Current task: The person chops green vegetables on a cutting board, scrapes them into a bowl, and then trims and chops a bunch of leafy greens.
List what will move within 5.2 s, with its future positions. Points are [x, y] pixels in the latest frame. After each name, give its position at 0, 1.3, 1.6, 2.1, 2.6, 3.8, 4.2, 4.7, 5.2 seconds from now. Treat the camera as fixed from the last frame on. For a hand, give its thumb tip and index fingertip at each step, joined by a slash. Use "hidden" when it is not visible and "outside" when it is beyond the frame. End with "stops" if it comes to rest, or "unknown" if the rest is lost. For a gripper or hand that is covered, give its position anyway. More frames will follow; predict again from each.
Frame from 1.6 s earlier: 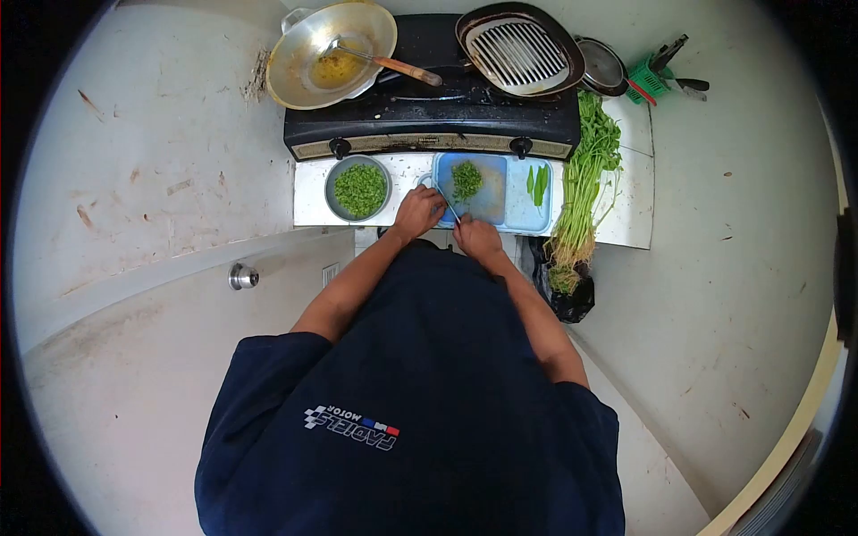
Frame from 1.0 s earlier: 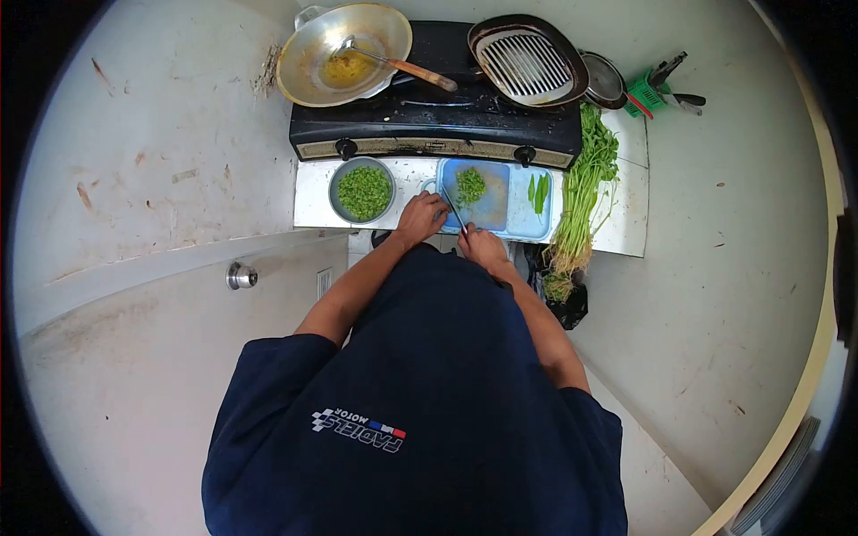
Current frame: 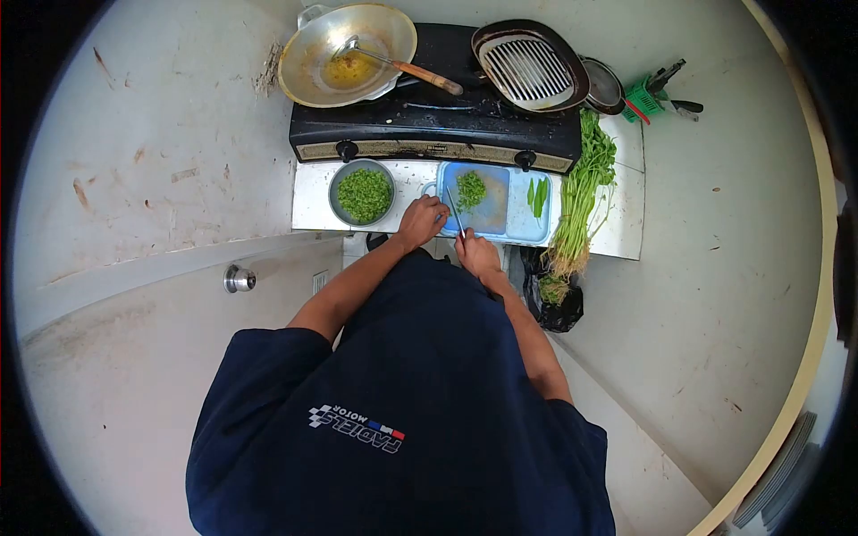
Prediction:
left hand: [444, 218]/[445, 215] [443, 215]/[435, 203] [444, 215]/[435, 205] stops

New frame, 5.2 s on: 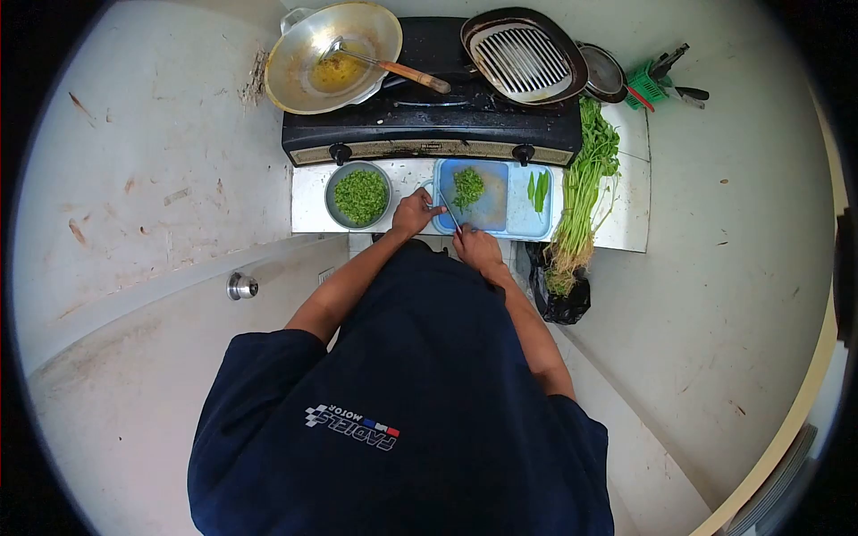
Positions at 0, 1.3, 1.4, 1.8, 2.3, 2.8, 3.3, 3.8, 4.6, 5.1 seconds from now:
left hand: [446, 211]/[426, 204] [445, 211]/[428, 205] [445, 210]/[427, 204] [444, 210]/[427, 204] [442, 212]/[428, 204] [444, 211]/[428, 205] [442, 211]/[428, 204] [443, 212]/[428, 205] [440, 210]/[428, 203] [440, 205]/[440, 184]

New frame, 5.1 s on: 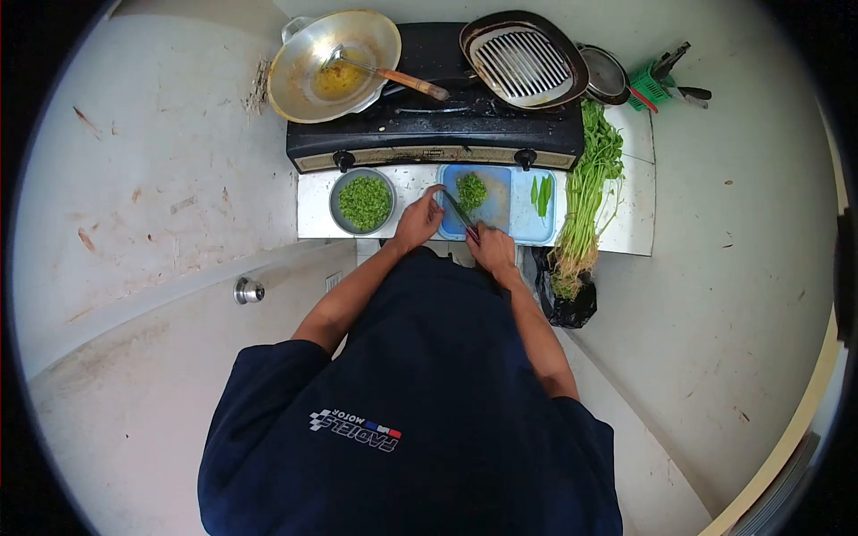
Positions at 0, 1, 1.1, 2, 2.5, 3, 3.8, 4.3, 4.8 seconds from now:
kitchen knife with red handle: [461, 214] [478, 218] [478, 222] [488, 199] [499, 210] [521, 225] [561, 269] [563, 267] [572, 264]
left hand: [442, 211]/[442, 190] [446, 217]/[443, 191] [443, 220]/[437, 198] [446, 229]/[437, 210] [474, 216]/[473, 193] [489, 204]/[498, 192] [543, 212]/[552, 214] [539, 204]/[548, 204] [542, 205]/[543, 205]
right hand: [469, 235]/[480, 232] [492, 231]/[499, 227] [494, 232]/[502, 227] [499, 209]/[511, 211] [509, 220]/[520, 215] [531, 246]/[540, 244] [559, 292]/[567, 292] [559, 290]/[566, 290] [568, 286]/[575, 287]

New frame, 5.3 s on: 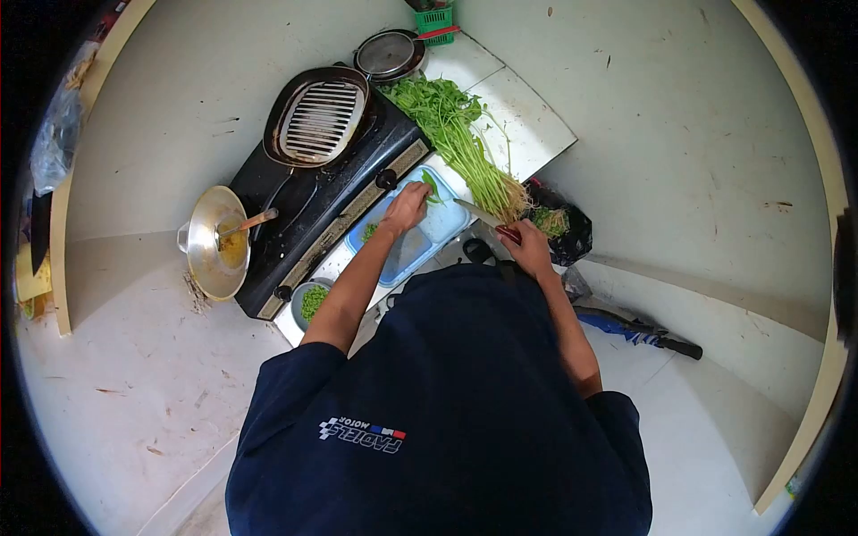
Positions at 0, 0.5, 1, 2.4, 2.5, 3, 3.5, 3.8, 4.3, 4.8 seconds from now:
kitchen knife with red handle: [487, 217] [490, 219] [484, 217] [487, 210] [488, 210] [493, 216] [494, 215] [494, 216] [486, 185] [401, 184]
green bean pods: [430, 186] [434, 189] [430, 185] [431, 189] [430, 189] [433, 194] [433, 184] [433, 186] [422, 195] [409, 221]
left hand: [426, 200]/[429, 193] [431, 198]/[436, 193] [422, 198]/[429, 192] [424, 203]/[434, 193] [422, 202]/[431, 192] [424, 203]/[434, 192] [435, 197]/[440, 192] [434, 197]/[438, 193] [422, 189]/[423, 186] [406, 218]/[406, 213]
right hand: [500, 238]/[508, 229] [501, 238]/[511, 232] [496, 235]/[506, 230] [498, 228]/[507, 223] [500, 230]/[507, 224] [503, 233]/[512, 229] [504, 233]/[513, 228] [506, 233]/[514, 230] [486, 213]/[498, 213] [419, 223]/[419, 209]

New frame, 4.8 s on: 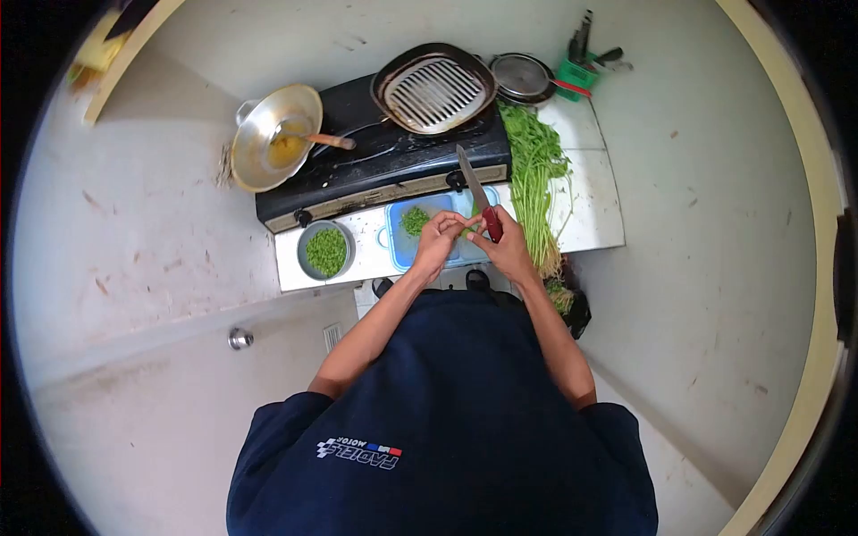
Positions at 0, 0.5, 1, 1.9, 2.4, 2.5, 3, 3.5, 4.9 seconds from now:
kitchen knife with red handle: [479, 194] [455, 212] [451, 200] [470, 195] [465, 199] [464, 202] [457, 220] [462, 250] [424, 256]
green bean pods: [465, 229] [449, 249] [438, 262] [452, 273] [454, 288] [463, 289] [438, 284] [401, 261] [401, 251]
left hand: [461, 224]/[464, 220] [445, 245]/[443, 236] [436, 251]/[433, 245] [455, 260]/[447, 246] [459, 262]/[455, 251] [460, 263]/[458, 256] [447, 278]/[448, 274] [408, 262]/[408, 258] [399, 257]/[403, 250]
right hand: [472, 236]/[480, 224] [454, 248]/[460, 237] [439, 250]/[452, 238] [463, 246]/[473, 234] [463, 247]/[468, 235] [462, 249]/[468, 238] [461, 255]/[468, 248] [473, 265]/[484, 265] [434, 274]/[449, 270]

